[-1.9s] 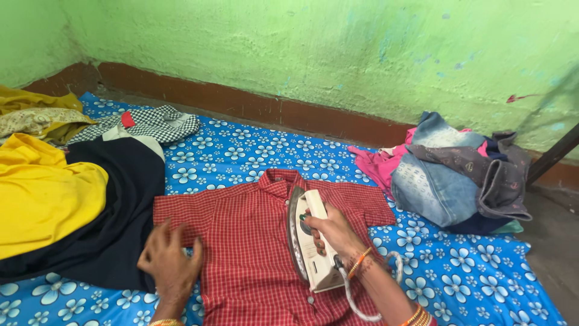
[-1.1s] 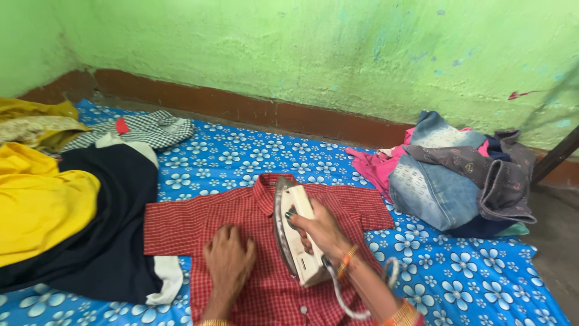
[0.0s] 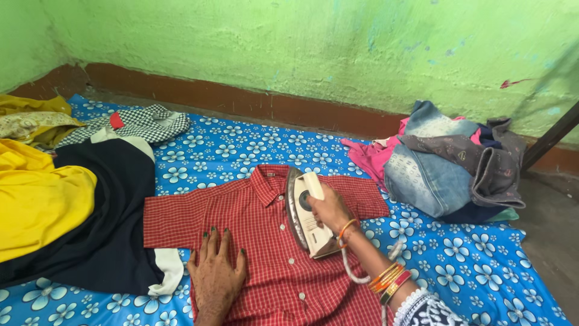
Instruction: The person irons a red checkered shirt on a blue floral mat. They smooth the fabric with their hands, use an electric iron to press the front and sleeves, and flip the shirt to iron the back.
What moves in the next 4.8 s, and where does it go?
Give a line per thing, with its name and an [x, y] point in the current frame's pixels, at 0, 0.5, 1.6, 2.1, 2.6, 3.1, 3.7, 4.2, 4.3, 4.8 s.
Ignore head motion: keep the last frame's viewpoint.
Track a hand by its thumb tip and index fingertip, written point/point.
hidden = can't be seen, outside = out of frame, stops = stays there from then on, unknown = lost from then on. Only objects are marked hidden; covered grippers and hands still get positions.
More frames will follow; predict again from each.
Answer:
cream electric iron: [309, 215] [317, 217] [372, 211] [348, 226] [332, 240] [321, 243] [289, 254] [276, 237] [277, 248] [262, 237]
left hand: [240, 255]/[223, 232] [239, 253]/[223, 232] [238, 251]/[221, 230] [238, 250]/[220, 229] [239, 250]/[222, 229] [239, 251]/[222, 230] [233, 251]/[223, 229] [232, 254]/[222, 232] [231, 255]/[222, 232] [214, 266]/[215, 238]
right hand: [309, 200]/[308, 191] [315, 200]/[309, 190] [373, 194]/[372, 193] [345, 207]/[345, 207] [327, 223]/[326, 223] [316, 225]/[317, 226] [282, 236]/[284, 236] [266, 222]/[266, 223] [268, 234]/[267, 234] [252, 222]/[253, 224]

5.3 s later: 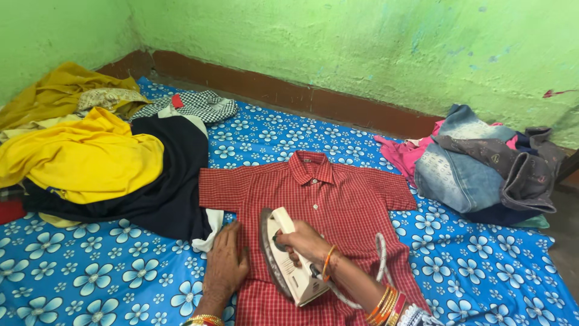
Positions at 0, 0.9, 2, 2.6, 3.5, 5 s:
cream electric iron: [288, 254] [270, 249] [292, 246] [297, 238] [358, 247] [400, 278]
left hand: [245, 249]/[238, 222] [231, 252]/[230, 221] [232, 251]/[226, 220] [232, 250]/[227, 218] [247, 243]/[235, 219] [321, 260]/[311, 238]
right hand: [280, 240]/[280, 241] [262, 234]/[264, 235] [286, 231]/[287, 232] [292, 223]/[292, 225] [347, 230]/[349, 229] [398, 259]/[397, 259]

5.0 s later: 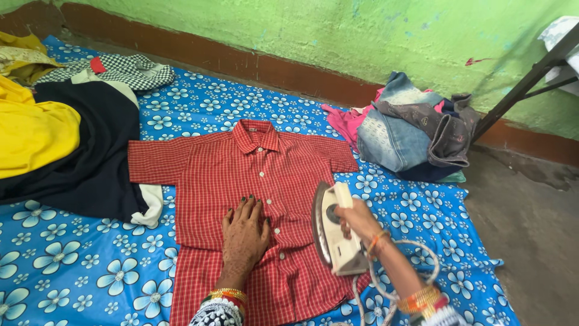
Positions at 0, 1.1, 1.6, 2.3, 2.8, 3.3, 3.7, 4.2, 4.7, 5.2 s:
cream electric iron: [338, 228] [330, 220] [334, 183] [331, 197] [326, 225] [308, 231] [310, 214] [327, 225] [248, 202] [249, 192]
red checkered shirt: [267, 204] [271, 203] [280, 185] [269, 192] [264, 196] [263, 192] [260, 194] [262, 198] [279, 175] [279, 175]
left hand: [267, 220]/[256, 201] [264, 185]/[264, 181] [278, 165]/[275, 148] [272, 255]/[270, 250] [293, 257]/[272, 240] [271, 268]/[256, 252] [267, 264]/[259, 246] [266, 265]/[253, 240] [195, 224]/[181, 204] [206, 190]/[188, 178]
right hand: [337, 211]/[336, 211] [327, 204]/[327, 204] [332, 170]/[332, 172] [329, 182]/[329, 182] [325, 206]/[324, 206] [303, 211]/[304, 214] [307, 197]/[308, 197] [323, 207]/[324, 206] [241, 185]/[242, 187] [243, 177]/[244, 177]

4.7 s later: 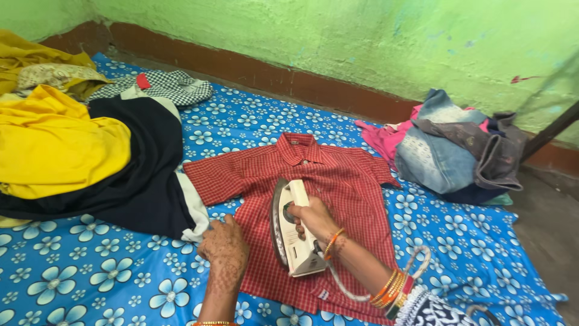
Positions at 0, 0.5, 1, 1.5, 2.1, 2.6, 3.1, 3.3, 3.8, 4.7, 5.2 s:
cream electric iron: [296, 227] [294, 214] [299, 209] [300, 221] [283, 226] [274, 233] [247, 263] [247, 288] [263, 274] [295, 242] [306, 268]
red checkered shirt: [326, 204] [326, 204] [322, 202] [315, 217] stops
left hand: [238, 246]/[225, 224] [251, 211]/[234, 199] [244, 161]/[242, 154] [252, 213]/[243, 196] [226, 260]/[218, 259] [216, 259]/[214, 253] [206, 246]/[201, 225] [205, 246]/[198, 222] [217, 253]/[200, 223] [217, 267]/[218, 239] [218, 265]/[218, 236]
right hand: [289, 210]/[289, 211] [288, 200]/[289, 200] [288, 205]/[288, 203] [281, 209]/[282, 209] [270, 213]/[273, 213] [261, 213]/[264, 215] [235, 245]/[237, 247] [233, 269]/[233, 270] [251, 255]/[253, 255] [283, 217]/[285, 217] [285, 241]/[287, 242]

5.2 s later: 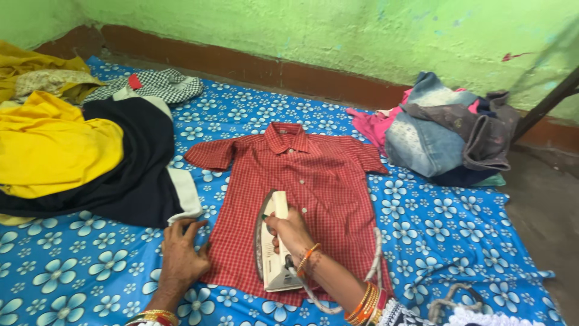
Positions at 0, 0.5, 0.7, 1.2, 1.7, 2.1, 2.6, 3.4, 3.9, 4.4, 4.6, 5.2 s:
cream electric iron: [277, 241] [397, 216] [443, 223] [459, 232] stops
red checkered shirt: [297, 199] [297, 199] [297, 199] [297, 199] [312, 202] [308, 208] [332, 224] [401, 169] [414, 129] hidden [442, 140] [304, 176]
left hand: [206, 248]/[204, 221] [214, 220]/[208, 203] [249, 199]/[240, 183] [256, 198]/[224, 182] [303, 240]/[320, 240] [264, 196]/[232, 177] [323, 180]/[319, 178] [339, 174]/[329, 141] [201, 20]/[186, 20] unknown
right hand: [265, 221]/[267, 222] [385, 201]/[385, 202] [431, 209]/[433, 213] [389, 195]/[401, 171] [330, 196]/[327, 181] [320, 202]/[320, 186] [302, 205]/[324, 151] [475, 32]/[449, 16] outside outside outside [403, 71]/[413, 59]

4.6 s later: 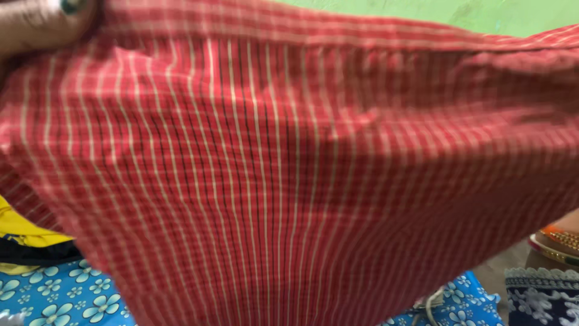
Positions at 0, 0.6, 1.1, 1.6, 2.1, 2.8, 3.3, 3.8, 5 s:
cream electric iron: [431, 300] [431, 300] [431, 300] [431, 300] [431, 300] [431, 300] [431, 300] [431, 300] [383, 241]
red checkered shirt: [280, 172] [283, 225] [282, 273] stops
left hand: [101, 18]/[112, 24] [219, 137]/[213, 129] [274, 255]/[262, 239] [249, 275]/[233, 257] [243, 273]/[227, 258] [242, 274]/[228, 259] [240, 272]/[230, 260] [250, 274]/[244, 256] [287, 279]/[274, 261]
right hand: [518, 61]/[508, 51] [358, 146]/[365, 137] [296, 253]/[304, 237] [314, 279]/[325, 259] [288, 277]/[296, 258] [326, 259]/[337, 242] [258, 315]/[258, 294] [334, 285]/[346, 266] [389, 233]/[396, 228]

